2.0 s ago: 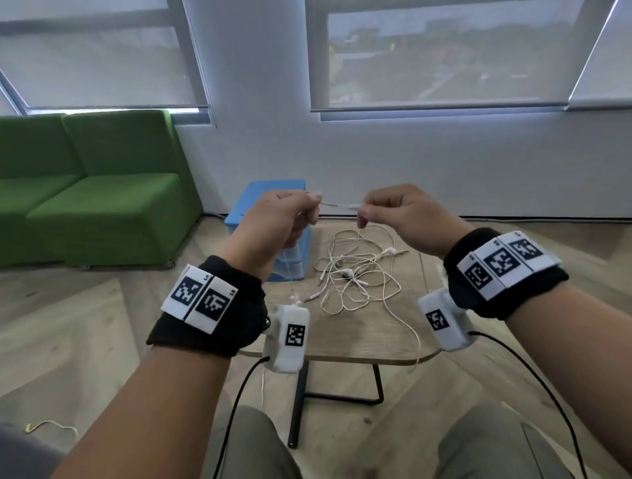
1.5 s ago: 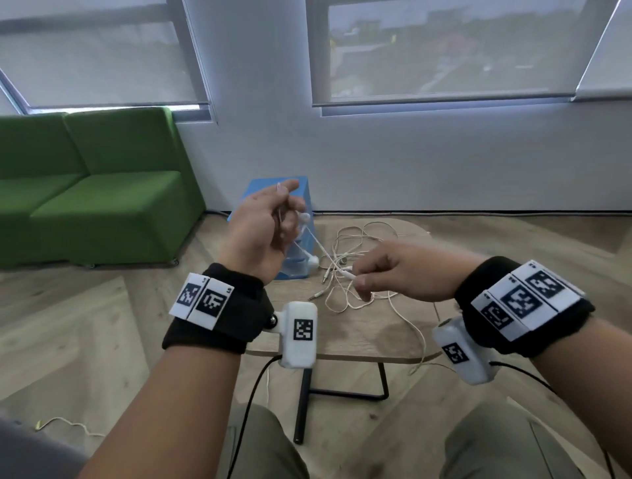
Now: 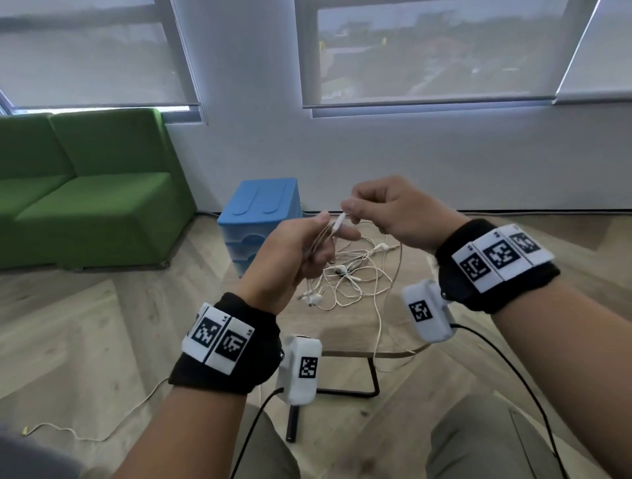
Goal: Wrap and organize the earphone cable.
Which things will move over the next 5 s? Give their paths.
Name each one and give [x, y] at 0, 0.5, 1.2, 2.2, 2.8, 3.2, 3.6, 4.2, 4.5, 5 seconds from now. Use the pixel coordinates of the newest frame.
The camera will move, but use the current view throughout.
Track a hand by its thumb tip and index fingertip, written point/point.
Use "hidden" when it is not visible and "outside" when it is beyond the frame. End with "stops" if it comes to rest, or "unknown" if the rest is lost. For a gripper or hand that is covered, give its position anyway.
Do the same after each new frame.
white wired earphones: [331, 231] [310, 257] [311, 279] [327, 268] [319, 276] [329, 264] [297, 250] [304, 262] [309, 266] [318, 288]
left hand: [322, 216]/[353, 234] [302, 224]/[315, 215] [305, 256]/[316, 241] [321, 259]/[351, 276] [312, 253]/[337, 259] [318, 259]/[342, 274] [295, 243]/[314, 243] [300, 242]/[319, 236] [301, 233]/[323, 261] [324, 263]/[335, 273]
right hand: [347, 202]/[358, 222] [329, 276]/[335, 295] [336, 295]/[338, 314] [361, 262]/[355, 275] [334, 306]/[346, 322] [341, 254]/[352, 270] [320, 289]/[324, 306] [332, 272]/[328, 282] [322, 282]/[329, 285] [320, 270]/[333, 270]

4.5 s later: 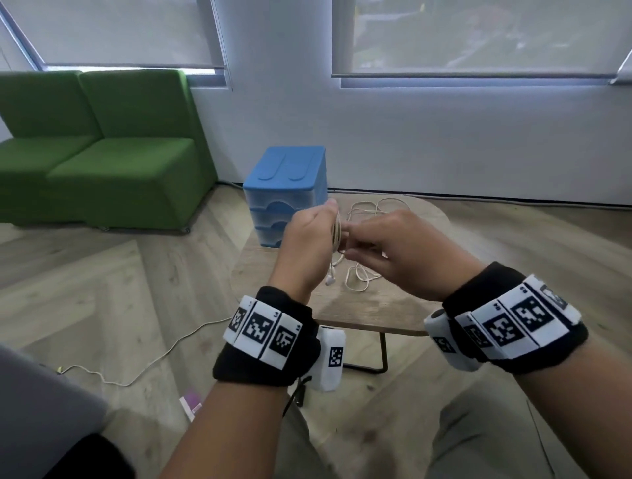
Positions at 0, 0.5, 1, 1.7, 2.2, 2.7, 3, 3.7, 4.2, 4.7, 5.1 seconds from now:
white wired earphones: [337, 235] [344, 258] [335, 254] [344, 248] [347, 248] [348, 245] [351, 244] [340, 236] [334, 237] [340, 238] [346, 243]
left hand: [331, 200]/[351, 231] [353, 234]/[363, 244] [347, 225]/[358, 232] [344, 233]/[350, 227] [343, 236]/[350, 231] [351, 243]/[346, 228] [344, 241]/[348, 224] [342, 221]/[345, 216] [339, 221]/[342, 215] [354, 236]/[356, 221] [359, 244]/[363, 228]
right hand: [349, 252]/[356, 256] [348, 240]/[361, 241] [346, 230]/[355, 233] [357, 227]/[364, 236] [362, 227]/[353, 230] [357, 237]/[353, 231] [359, 243]/[357, 221] [349, 255]/[348, 230] [350, 246]/[346, 236] [354, 251]/[355, 245] [367, 264]/[358, 250]

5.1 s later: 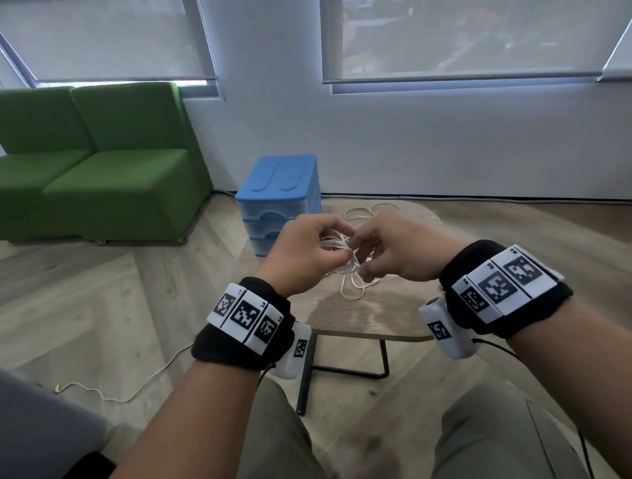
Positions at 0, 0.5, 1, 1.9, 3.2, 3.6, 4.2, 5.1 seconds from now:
white wired earphones: [339, 253] [322, 266] [300, 286] [307, 292] stops
white wired earphones: [357, 284] [357, 284] [357, 284] [350, 252] [402, 204] [413, 187] [384, 184] [393, 153]
left hand: [352, 253]/[355, 237] [331, 259]/[337, 244] [312, 283]/[308, 275] [324, 266]/[321, 261] [411, 214]/[412, 221] [405, 207]/[409, 223] [365, 131]/[385, 146] [378, 143]/[390, 151]
right hand: [361, 273]/[352, 259] [342, 267]/[345, 269] [330, 288]/[328, 281] [361, 279]/[363, 279] [391, 158]/[388, 166] [397, 139]/[389, 157] [386, 211]/[382, 200] [389, 138]/[402, 164]

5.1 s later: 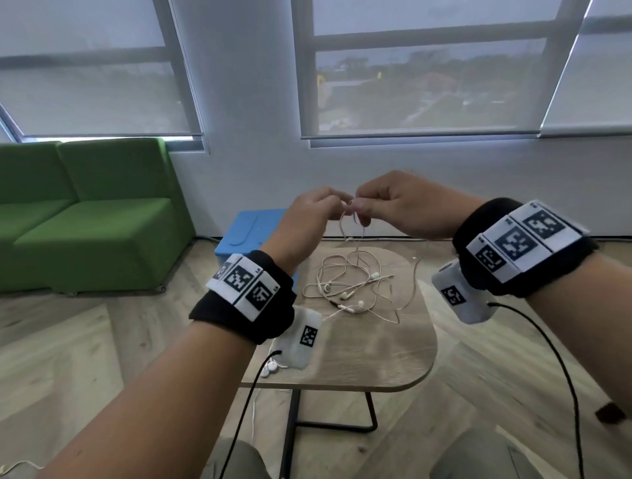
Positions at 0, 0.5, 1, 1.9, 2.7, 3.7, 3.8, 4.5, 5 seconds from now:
white wired earphones: [351, 222] [372, 187] [353, 221] [308, 264] [326, 271] [292, 287] [298, 280] [330, 252] [302, 212]
left hand: [342, 206]/[353, 213] [347, 185]/[350, 210] [325, 188]/[347, 198] [300, 227]/[311, 220] [322, 254]/[344, 273] [290, 250]/[315, 242] [290, 248]/[303, 238] [321, 247]/[333, 273] [285, 178]/[313, 187]
right hand: [351, 203]/[364, 225] [399, 182]/[403, 205] [368, 257]/[348, 242] [323, 288]/[345, 313] [336, 246]/[352, 263] [335, 289]/[351, 307] [329, 306]/[346, 320] [332, 242]/[343, 251] [334, 235]/[338, 251]

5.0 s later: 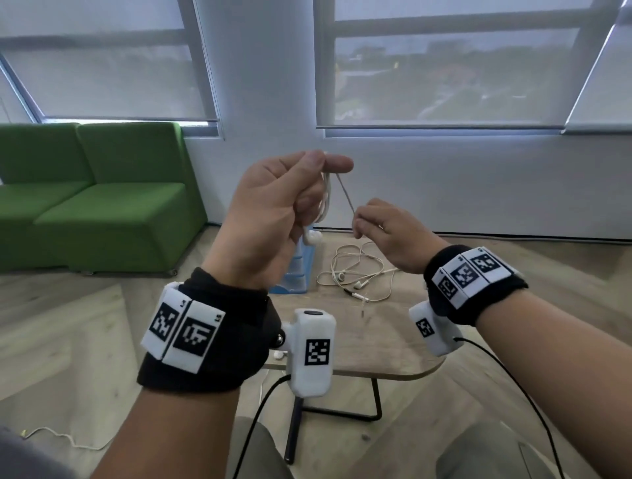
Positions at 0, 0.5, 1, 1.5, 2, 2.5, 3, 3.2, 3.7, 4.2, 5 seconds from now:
white wired earphones: [326, 198] [340, 172] [329, 229] [320, 261] [347, 261] [338, 265] [335, 309] [336, 311] [338, 318] [346, 315] [355, 323]
left hand: [315, 160]/[343, 170] [325, 122]/[361, 131] [341, 199]/[357, 215] [317, 232]/[331, 224] [339, 247]/[363, 258] [332, 249]/[348, 274] [334, 274]/[348, 290] [334, 283]/[332, 278] [333, 300]/[336, 296] [342, 299]/[344, 294] [349, 304]/[351, 294]
right hand: [355, 223]/[357, 239] [359, 235]/[356, 256] [377, 245]/[347, 209] [332, 283]/[337, 303] [356, 234]/[364, 252] [344, 261]/[351, 272] [347, 272]/[341, 274] [346, 286]/[346, 284] [364, 309]/[363, 311] [355, 308]/[355, 301] [373, 317]/[369, 319]

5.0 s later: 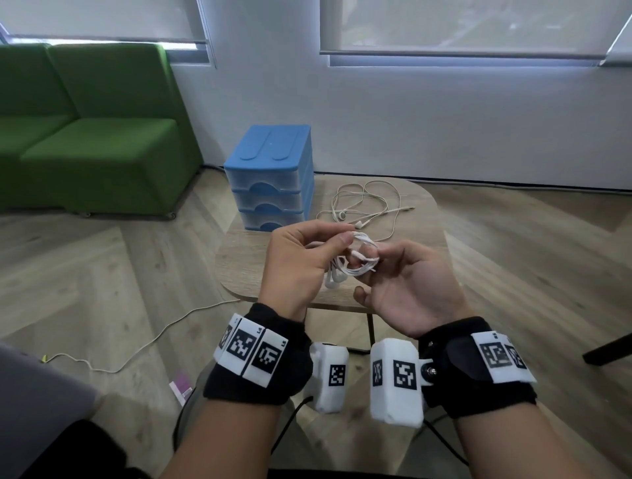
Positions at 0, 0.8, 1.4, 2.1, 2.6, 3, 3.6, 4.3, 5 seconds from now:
white wired earphones: [355, 255] [365, 269] stops
off-white wired earphones: [363, 206] [363, 206] [375, 195] [401, 93] [402, 64] [410, 44] [394, 12] [367, 54] [342, 43]
left hand: [350, 237]/[352, 227] [353, 255]/[351, 235] [345, 232]/[352, 228] [361, 153]/[356, 164] [370, 113]/[368, 133] [352, 81]/[354, 101] [337, 28]/[347, 49] [341, 104]/[353, 93] [333, 72]/[342, 79]
right hand: [375, 251]/[371, 252] [375, 269]/[383, 257] [375, 237]/[373, 233] [397, 143]/[403, 150] [380, 119]/[384, 137] [435, 101]/[422, 122] [432, 96]/[420, 110] [378, 103]/[386, 121] [357, 123]/[367, 147]

